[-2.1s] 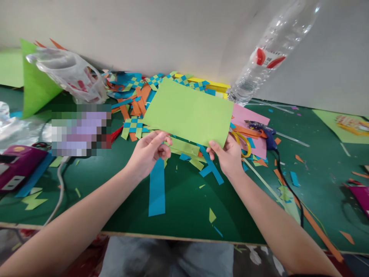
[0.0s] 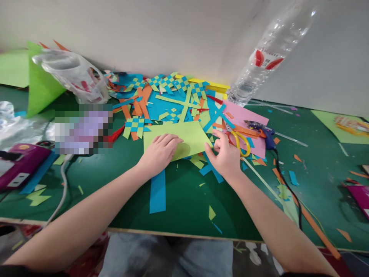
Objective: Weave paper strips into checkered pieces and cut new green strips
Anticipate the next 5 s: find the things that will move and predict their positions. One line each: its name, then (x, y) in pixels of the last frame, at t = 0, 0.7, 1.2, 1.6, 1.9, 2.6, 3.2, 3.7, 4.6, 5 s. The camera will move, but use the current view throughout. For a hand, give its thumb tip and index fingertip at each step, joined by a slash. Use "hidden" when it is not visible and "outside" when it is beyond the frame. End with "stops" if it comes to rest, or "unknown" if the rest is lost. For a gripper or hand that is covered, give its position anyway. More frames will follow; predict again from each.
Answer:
light green paper sheet: (176, 140) (177, 142) (177, 142) (177, 142) (176, 142) (171, 137) (182, 139) (187, 124) (164, 135) (164, 135)
red and yellow handled scissors: (235, 142) (235, 142) (235, 142) (235, 142) (229, 138) stops
left hand: (175, 146)/(182, 142) (175, 147)/(182, 143) (177, 149)/(182, 143) (187, 162)/(188, 145) (185, 161)/(188, 151) (175, 155)/(185, 149) (176, 159)/(182, 157) (169, 147)/(180, 133) (175, 151)/(176, 153) (172, 146)/(173, 150)
right hand: (206, 145)/(209, 134) (191, 174)/(193, 173) (199, 163)/(210, 166) (227, 136)/(229, 143) (230, 140)/(239, 139) (228, 139)/(239, 142) (229, 139)/(240, 141) stops

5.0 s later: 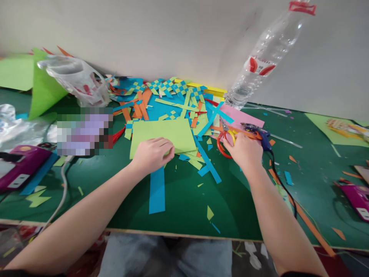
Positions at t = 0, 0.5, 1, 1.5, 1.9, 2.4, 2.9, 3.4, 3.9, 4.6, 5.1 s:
red and yellow handled scissors: (225, 137) (220, 135) (216, 135) (214, 140) (217, 143) (222, 153) (227, 157) (224, 156) (227, 155) (217, 154) (217, 156)
left hand: (171, 148)/(171, 151) (171, 148)/(172, 152) (172, 147)/(173, 147) (173, 147)/(175, 146) (173, 146)/(174, 139) (175, 148)/(175, 138) (175, 149)/(175, 138) (175, 148)/(175, 138) (175, 148)/(176, 138) (174, 148)/(177, 141) (174, 146)/(182, 138)
right hand: (225, 138)/(236, 141) (220, 140)/(230, 138) (216, 144)/(222, 133) (210, 149)/(219, 135) (216, 152)/(218, 138) (222, 161)/(219, 147) (229, 166)/(225, 150) (227, 163)/(222, 149) (230, 162)/(224, 149) (221, 160)/(215, 149) (223, 161)/(216, 150)

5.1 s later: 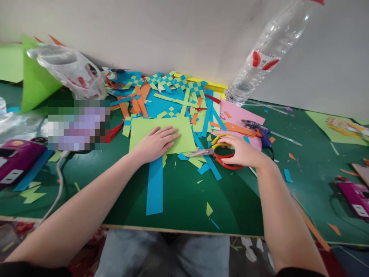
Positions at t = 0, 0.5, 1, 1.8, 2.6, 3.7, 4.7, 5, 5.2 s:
light green paper sheet: (162, 135) (162, 136) (163, 136) (167, 136) (171, 139) (172, 139) (176, 141) stops
red and yellow handled scissors: (217, 152) (211, 153) (207, 153) (206, 153) (206, 155) (203, 157) (200, 160) (197, 162) (192, 163)
left hand: (174, 142)/(181, 134) (172, 141)/(180, 135) (172, 141)/(180, 135) (174, 135)/(179, 128) (168, 136)/(177, 131) (168, 131)/(175, 128) (169, 137)/(178, 133) stops
right hand: (223, 158)/(216, 147) (215, 160)/(210, 148) (211, 161)/(206, 149) (210, 162)/(206, 150) (210, 162)/(204, 150) (207, 165)/(204, 153) (204, 168)/(200, 154) (202, 169)/(197, 156) (197, 171)/(194, 158)

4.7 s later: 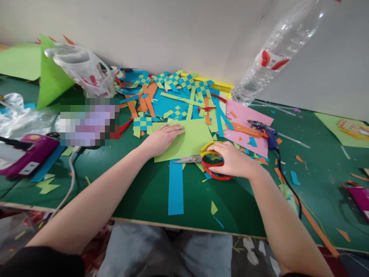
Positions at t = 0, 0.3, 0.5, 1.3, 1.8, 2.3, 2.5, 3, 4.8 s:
red and yellow handled scissors: (205, 159) (203, 161) (197, 162) (191, 165) (188, 166) (204, 159) (217, 139) (226, 134) (229, 138)
left hand: (176, 135)/(184, 132) (176, 135)/(184, 132) (175, 136)/(184, 132) (176, 135)/(184, 132) (176, 135)/(184, 132) (176, 135)/(183, 130) (177, 137)/(182, 130) (189, 160)/(192, 139) (187, 159)/(189, 141)
right hand: (210, 167)/(206, 154) (207, 169)/(203, 155) (203, 170)/(200, 157) (195, 174)/(193, 159) (193, 175)/(192, 162) (210, 166)/(205, 153) (218, 145)/(220, 135) (228, 139)/(236, 133) unknown

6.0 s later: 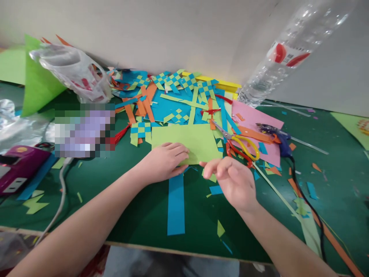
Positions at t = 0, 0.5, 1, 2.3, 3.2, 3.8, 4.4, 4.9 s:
light green paper sheet: (185, 145) (185, 140) (184, 140) (178, 141) (175, 132) (179, 135) (218, 116) (220, 115)
left hand: (188, 165)/(187, 160) (182, 154)/(182, 155) (182, 154)/(177, 155) (175, 137)/(185, 141) (171, 129)/(187, 137) (190, 152)/(194, 150) (184, 144)/(189, 157) (189, 148)/(190, 164)
right hand: (228, 168)/(221, 180) (218, 167)/(210, 174) (213, 171)/(206, 175) (194, 184)/(193, 153) (190, 201)/(175, 179) (194, 175)/(197, 158) (208, 161)/(211, 153) (209, 161)/(212, 154)

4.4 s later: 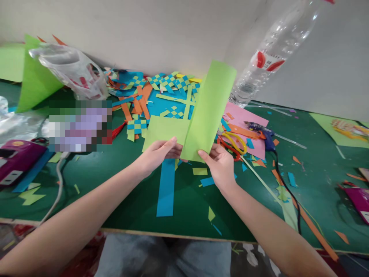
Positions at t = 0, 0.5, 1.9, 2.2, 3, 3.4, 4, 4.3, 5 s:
light green paper sheet: (208, 112) (209, 111) (198, 110) (191, 107) (200, 123) (203, 127) (212, 141) stops
left hand: (178, 137)/(182, 150) (182, 140)/(183, 156) (185, 152)/(180, 164) (187, 152)/(182, 163) (187, 158)/(176, 167) (187, 159)/(175, 167) (187, 169)/(173, 176) (186, 171)/(172, 177) (176, 152)/(175, 154)
right hand: (199, 152)/(203, 146) (200, 151)/(204, 147) (195, 158)/(198, 161) (197, 153)/(199, 159) (198, 154)/(198, 157) (204, 146)/(206, 162) (203, 149)/(197, 151) (211, 144)/(201, 147) (227, 137)/(226, 143)

